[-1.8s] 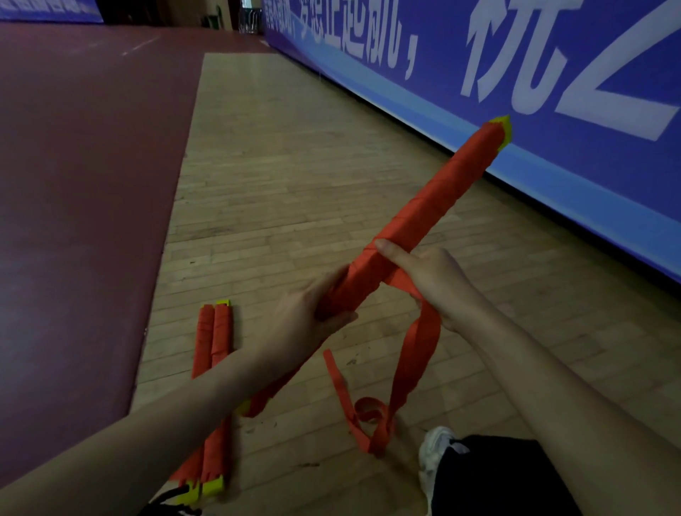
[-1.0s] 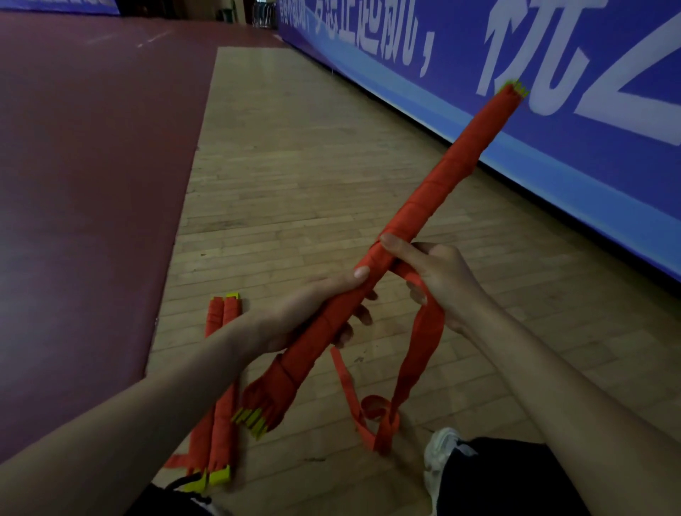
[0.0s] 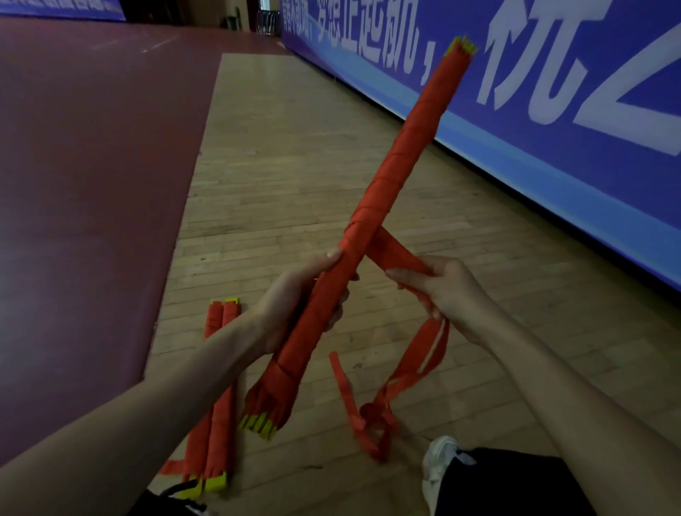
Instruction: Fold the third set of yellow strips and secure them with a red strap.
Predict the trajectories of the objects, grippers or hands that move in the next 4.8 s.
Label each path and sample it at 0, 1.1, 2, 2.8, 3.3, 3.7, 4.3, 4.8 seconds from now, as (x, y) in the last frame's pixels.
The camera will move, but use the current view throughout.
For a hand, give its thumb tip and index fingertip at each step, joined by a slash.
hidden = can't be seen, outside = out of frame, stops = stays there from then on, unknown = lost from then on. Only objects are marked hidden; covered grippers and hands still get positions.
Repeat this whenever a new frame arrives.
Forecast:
bundle of yellow strips wrapped in red: (361, 234) (383, 254) (369, 257) (364, 251) (394, 250) (388, 238) (377, 233) (378, 225)
red strap: (426, 346) (411, 349) (427, 347) (415, 344) (409, 344) (402, 343) (417, 344) (423, 352)
left hand: (343, 251)/(359, 279) (376, 282)/(358, 280) (363, 278)/(369, 289) (373, 289)/(349, 277) (392, 310)/(378, 251) (375, 265)/(397, 281) (369, 287)/(367, 289) (364, 299)/(366, 261)
right hand: (387, 267)/(396, 283) (373, 242)/(380, 275) (380, 256)/(381, 271) (365, 258)/(378, 275) (383, 233)/(388, 267) (393, 222)/(388, 250) (386, 252)/(377, 264) (379, 271)/(388, 275)

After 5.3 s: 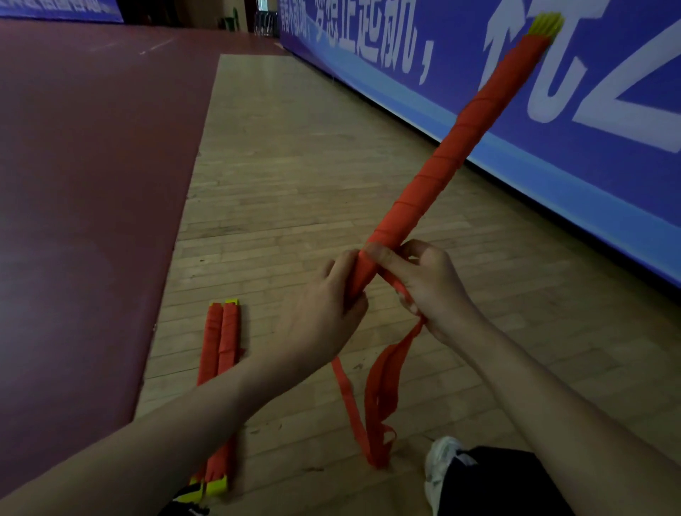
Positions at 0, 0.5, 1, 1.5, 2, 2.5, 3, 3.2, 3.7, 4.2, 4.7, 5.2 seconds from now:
bundle of yellow strips wrapped in red: (404, 218) (421, 220) (411, 209) (385, 216) (384, 215) (407, 226) (420, 219) (413, 215) (407, 223) (389, 212) (419, 198) (426, 198)
red strap: (392, 362) (415, 359) (417, 358) (428, 365) (439, 361) (409, 359) (403, 355) (409, 354) (409, 342) (412, 346) (401, 362) (393, 363)
left hand: (364, 286)/(355, 235) (389, 284)/(385, 272) (382, 314)/(377, 301) (373, 303)/(368, 288) (363, 286)/(368, 272) (373, 294)/(360, 255) (363, 294)/(364, 288) (347, 308)/(372, 307) (363, 326)/(354, 313) (360, 307)/(362, 271) (362, 302)/(357, 252) (392, 288)/(386, 279)
right hand: (368, 241)/(381, 261) (384, 247)/(386, 251) (393, 253)/(388, 247) (387, 283)/(382, 289) (374, 281)/(385, 280) (364, 255)/(385, 299) (367, 244)/(368, 272) (374, 246)/(369, 270) (378, 277)/(370, 282) (377, 277)/(382, 280) (366, 249)/(383, 277) (389, 233)/(388, 253)

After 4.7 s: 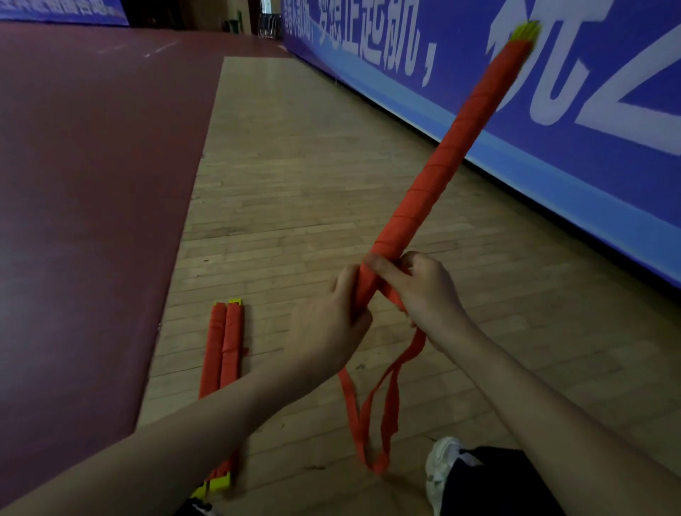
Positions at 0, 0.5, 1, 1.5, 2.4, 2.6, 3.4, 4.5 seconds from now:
bundle of yellow strips wrapped in red: (420, 199) (427, 199) (419, 201) (410, 192) (458, 166) (452, 165) (419, 165) (409, 191)
red strap: (402, 360) (395, 361) (408, 359) (413, 355) (409, 365) (406, 362) (423, 341) (398, 367)
left hand: (364, 301)/(359, 252) (394, 287)/(388, 279) (371, 287)/(379, 289) (374, 291)/(367, 266) (380, 270)/(377, 256) (373, 283)/(376, 295) (370, 282)/(369, 263) (371, 295)/(344, 262)
right hand: (368, 249)/(385, 276) (391, 233)/(390, 253) (394, 237)/(387, 255) (382, 269)/(390, 274) (389, 236)/(386, 251) (383, 240)/(379, 250) (392, 247)/(378, 259) (364, 248)/(384, 289)

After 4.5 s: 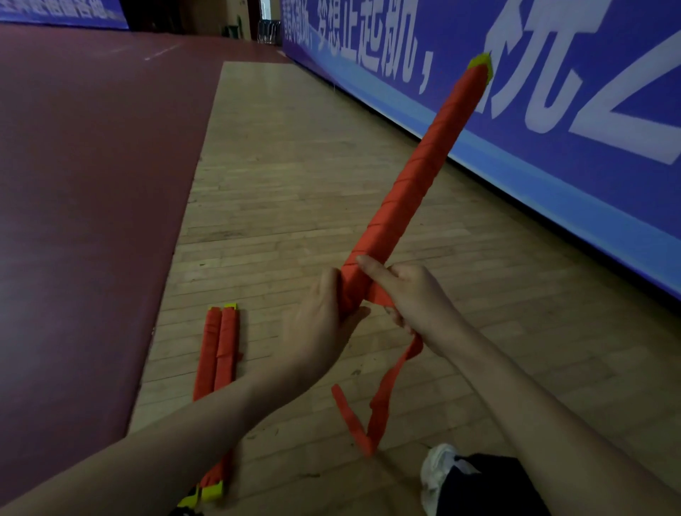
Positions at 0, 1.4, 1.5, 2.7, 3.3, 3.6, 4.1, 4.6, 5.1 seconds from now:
bundle of yellow strips wrapped in red: (404, 199) (430, 188) (428, 188) (450, 164) (488, 190) (449, 172) (410, 155) (389, 160) (379, 157)
red strap: (392, 375) (415, 371) (407, 372) (433, 367) (422, 375) (421, 374) (414, 372) (422, 373) (423, 369)
left hand: (366, 302)/(339, 269) (361, 270)/(384, 300) (365, 272)/(378, 296) (365, 311)/(366, 281) (385, 294)/(375, 274) (370, 308)/(386, 333) (363, 315)/(365, 308) (372, 308)/(367, 299) (365, 301)/(355, 283)
right hand: (359, 255)/(378, 296) (394, 266)/(380, 280) (399, 279)/(379, 290) (376, 276)/(373, 279) (386, 253)/(397, 267) (367, 273)/(378, 284) (396, 268)/(373, 290) (376, 286)/(385, 285) (392, 257)/(397, 258)

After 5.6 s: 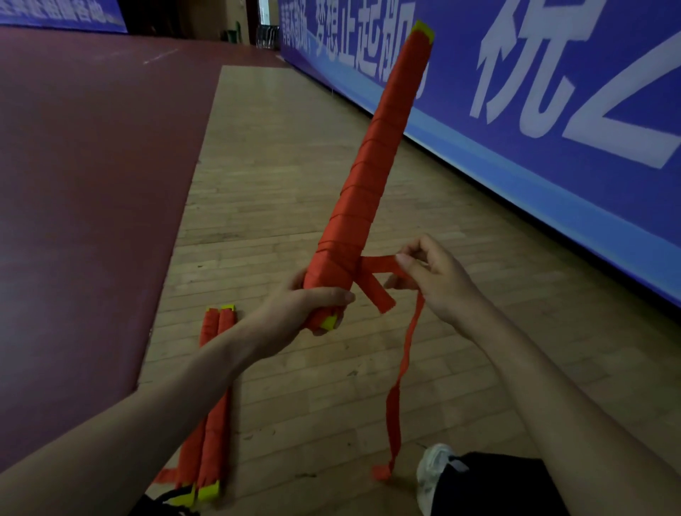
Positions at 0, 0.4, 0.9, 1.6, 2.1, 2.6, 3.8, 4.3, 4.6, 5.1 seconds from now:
bundle of yellow strips wrapped in red: (369, 176) (392, 167) (403, 179) (430, 183) (435, 200) (399, 190) (402, 173) (317, 271) (299, 312) (256, 341)
red strap: (405, 356) (415, 353) (420, 358) (420, 365) (420, 375) (410, 368) (377, 371) (396, 389) (392, 400) (385, 418)
left hand: (361, 304)/(348, 282) (360, 309)/(355, 291) (373, 323)/(366, 298) (378, 331)/(367, 299) (370, 297)/(366, 311) (349, 270)/(354, 291) (380, 295)/(353, 272) (340, 300)/(355, 266) (328, 343)/(356, 311) (330, 360)/(352, 337)
right hand: (397, 254)/(395, 260) (380, 268)/(373, 269) (369, 283)/(373, 301) (371, 294)/(377, 311) (366, 287)/(373, 318) (384, 295)/(379, 311) (362, 258)/(367, 289) (343, 302)/(341, 317) unknown

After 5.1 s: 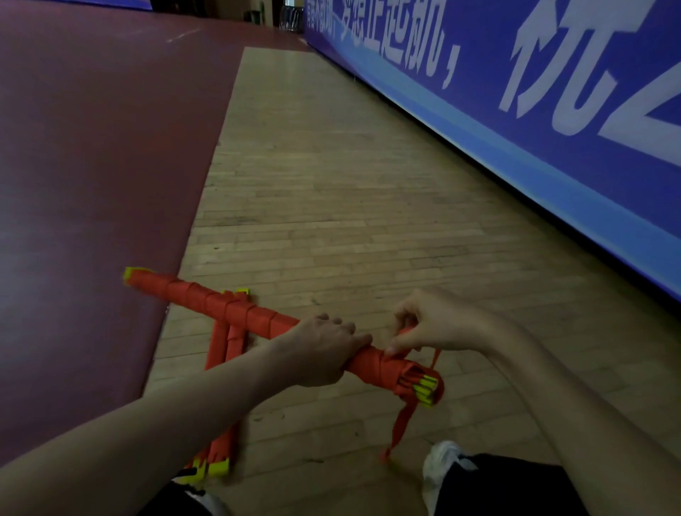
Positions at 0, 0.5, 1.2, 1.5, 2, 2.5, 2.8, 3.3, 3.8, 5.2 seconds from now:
bundle of yellow strips wrapped in red: (277, 327) (216, 371) (264, 334) (274, 330) (298, 314) (319, 320) (327, 324) (317, 310) (323, 310) (325, 320)
red strap: (405, 415) (417, 390) (364, 340) (369, 351) (411, 364) (409, 350) (412, 362) (433, 339) (436, 347) (432, 319)
left hand: (349, 352)/(372, 330) (347, 331)/(381, 287) (335, 293)/(365, 243) (326, 296)/(352, 238) (354, 296)/(375, 271) (373, 299)/(392, 288) (376, 305)/(371, 264) (371, 278)/(365, 267) (374, 276)/(381, 269) (380, 282)/(371, 270)
right hand: (382, 350)/(395, 344) (377, 338)/(392, 334) (361, 269)/(387, 276) (370, 281)/(375, 291) (395, 252)/(408, 267) (411, 237)/(435, 262) (427, 222)/(441, 243) (414, 234)/(408, 249) (425, 236)/(427, 248) (422, 227)/(417, 241)

